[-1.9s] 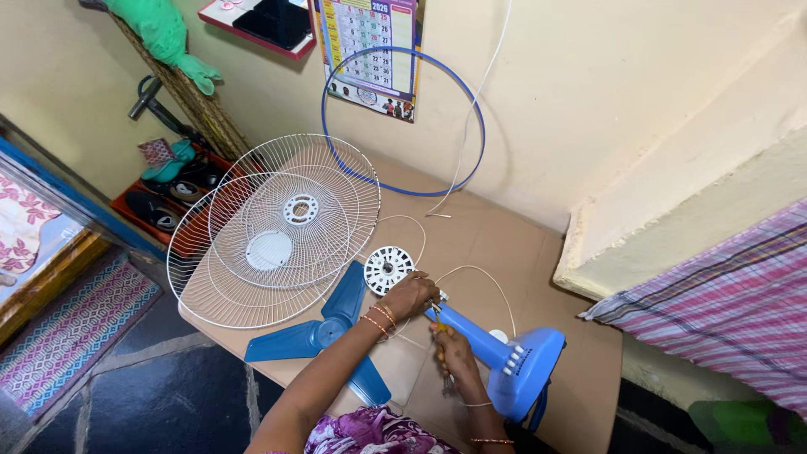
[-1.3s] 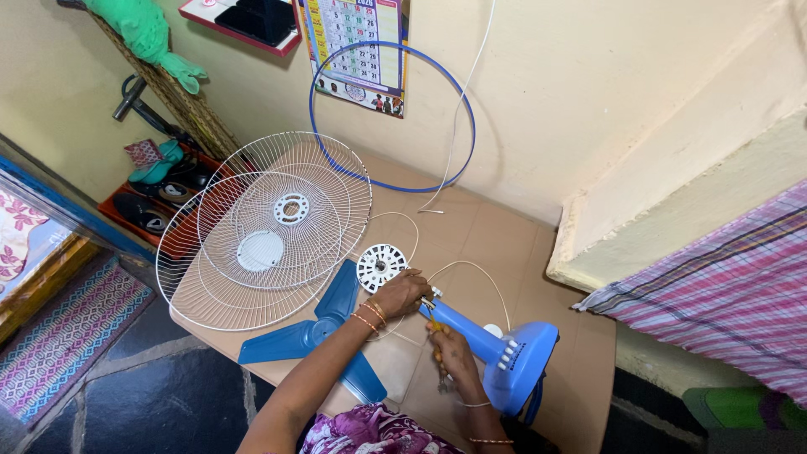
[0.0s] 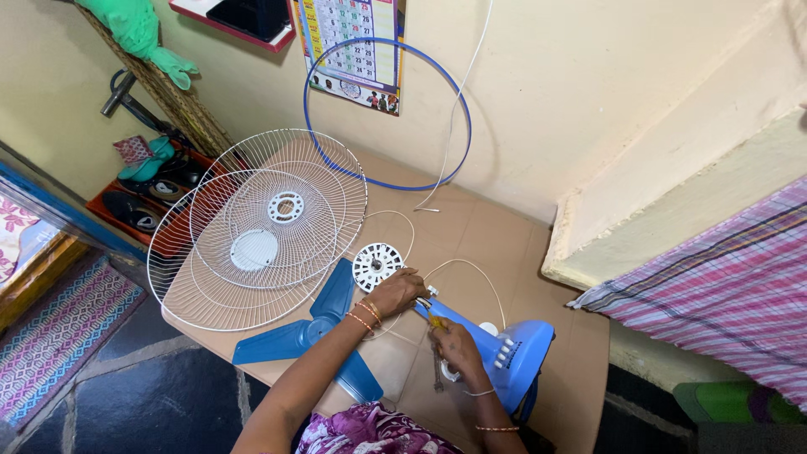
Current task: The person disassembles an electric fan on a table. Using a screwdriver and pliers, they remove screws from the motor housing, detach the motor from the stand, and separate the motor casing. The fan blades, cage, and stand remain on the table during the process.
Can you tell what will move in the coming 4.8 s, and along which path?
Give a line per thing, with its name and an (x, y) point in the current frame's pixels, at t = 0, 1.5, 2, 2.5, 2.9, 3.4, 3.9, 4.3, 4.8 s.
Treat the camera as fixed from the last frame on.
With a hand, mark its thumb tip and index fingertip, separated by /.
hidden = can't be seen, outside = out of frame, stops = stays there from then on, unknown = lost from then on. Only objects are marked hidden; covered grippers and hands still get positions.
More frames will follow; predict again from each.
right hand: (434, 330)/(430, 331) (431, 323)/(420, 319) (424, 327)/(420, 317) (426, 327)/(420, 320) (430, 325)/(422, 321) (426, 330)/(429, 316) (433, 329)/(438, 324) (431, 329)/(434, 326) (437, 323)/(426, 329)

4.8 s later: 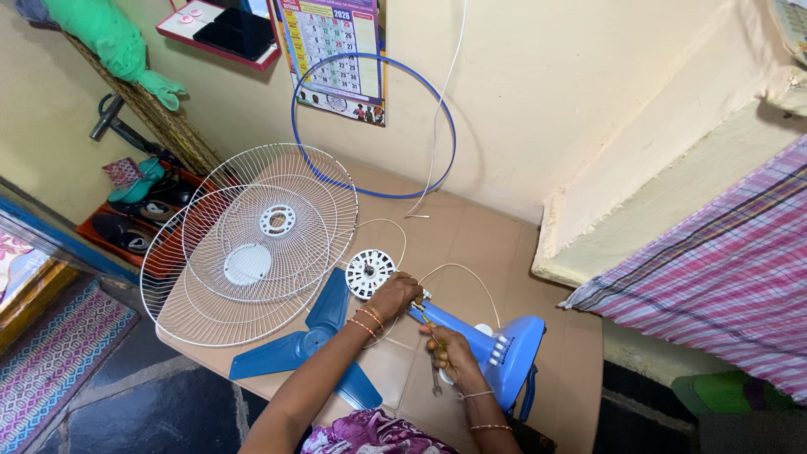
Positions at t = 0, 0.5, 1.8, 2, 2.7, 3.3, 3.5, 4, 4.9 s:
blue table fan stand with white motor: (454, 324) (453, 321) (453, 323) (452, 321) (463, 306) (442, 265) (439, 272) (438, 286) (439, 288)
yellow screwdriver: (430, 327) (427, 328) (418, 398) (417, 401) (415, 404) (411, 406) (412, 400) (433, 387) (443, 411)
left hand: (413, 300)/(419, 300) (402, 346)/(403, 324) (428, 309)/(421, 296) (434, 304)/(422, 294) (444, 289)/(437, 279) (443, 268)/(441, 245) (438, 270)/(445, 236) (437, 292)/(440, 275) (404, 244)/(416, 226)
right hand: (434, 325)/(423, 332) (435, 329)/(415, 331) (417, 412)/(422, 400) (414, 415)/(420, 400) (410, 414)/(418, 400) (409, 418)/(417, 404) (410, 415)/(417, 401) (431, 388)/(435, 378) (434, 409)/(438, 399)

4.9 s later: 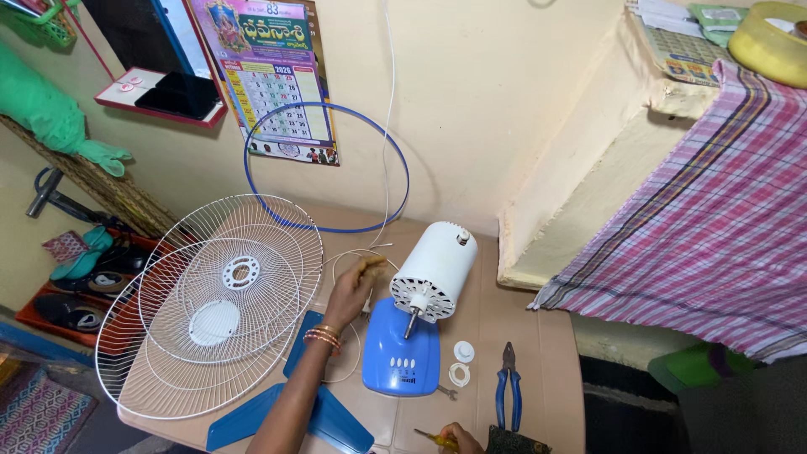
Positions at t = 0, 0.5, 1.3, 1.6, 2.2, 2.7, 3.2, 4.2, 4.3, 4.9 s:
blue table fan stand with white motor: (416, 315) (417, 326) (419, 322) (413, 324) (416, 323) (424, 321) (431, 323) (420, 322) (418, 325) (411, 327)
yellow screwdriver: (440, 440) (426, 429) stops
dark patterned cloth: (517, 443) (517, 443) (517, 443) (517, 443) (517, 443) (517, 443) outside (467, 282) (477, 261) (396, 254)
left hand: (376, 278)/(386, 260) (444, 290)/(455, 267) (420, 281)/(425, 252) (401, 285)/(400, 265) (459, 278)/(446, 236) (457, 283)/(441, 237) (455, 284)/(436, 232) (432, 261)/(427, 231) (434, 263)/(426, 234) (411, 283)/(413, 259)
right hand: (431, 440)/(433, 429) (428, 439)/(431, 429) (454, 295)/(447, 266) (447, 274)/(429, 250) (464, 291)/(457, 267) (517, 423)/(518, 411) outside/(536, 448) (457, 296)/(449, 276) (467, 271)/(461, 258) (418, 263)/(414, 250)

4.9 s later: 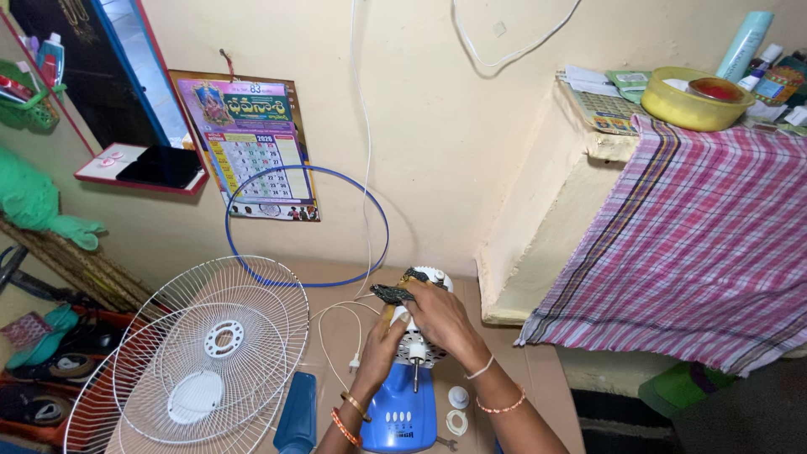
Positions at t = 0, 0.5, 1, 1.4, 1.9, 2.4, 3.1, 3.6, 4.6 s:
blue table fan stand with white motor: (409, 366) (394, 368) (393, 368) (388, 362) (400, 359) (405, 361) (392, 347) (387, 349) (386, 345)
dark patterned cloth: (397, 290) (337, 330) (315, 315) (348, 295) (409, 298) (422, 346) (400, 327) (407, 331) (410, 330)
left hand: (405, 322)/(403, 300) (411, 351)/(415, 337) (412, 364)/(415, 343) (406, 363)/(407, 311) (409, 362)/(414, 305) (389, 334)/(403, 311) (394, 353)/(374, 275) (383, 353)/(383, 267) (391, 354)/(375, 268)
right hand: (409, 302)/(404, 291) (387, 348)/(373, 341) (376, 337)/(373, 332) (423, 344)/(400, 328) (451, 342)/(448, 319) (457, 365)/(473, 338) (384, 359)/(459, 319) (394, 367)/(461, 321) (384, 355)/(455, 321)

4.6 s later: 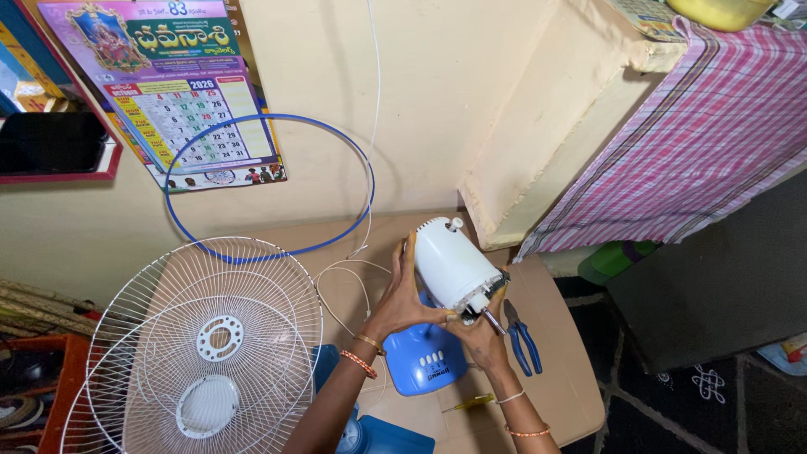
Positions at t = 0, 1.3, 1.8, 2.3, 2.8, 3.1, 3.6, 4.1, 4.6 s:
dark patterned cloth: (489, 298) (491, 314) (489, 330) (468, 396) stops
left hand: (453, 320)/(405, 231) (454, 322)/(438, 233) (452, 327)/(427, 229) (449, 332)/(430, 229) (450, 324)/(430, 231) (447, 327)/(431, 233) (456, 256)/(426, 215) (467, 239)/(437, 226) (452, 239)/(447, 227)
right hand: (439, 320)/(504, 270) (485, 307)/(491, 273) (490, 323)/(488, 309) (460, 330)/(504, 269) (454, 318)/(496, 272) (464, 322)/(502, 272) (460, 335)/(548, 308) (441, 317)/(492, 266) (448, 323)/(489, 267)

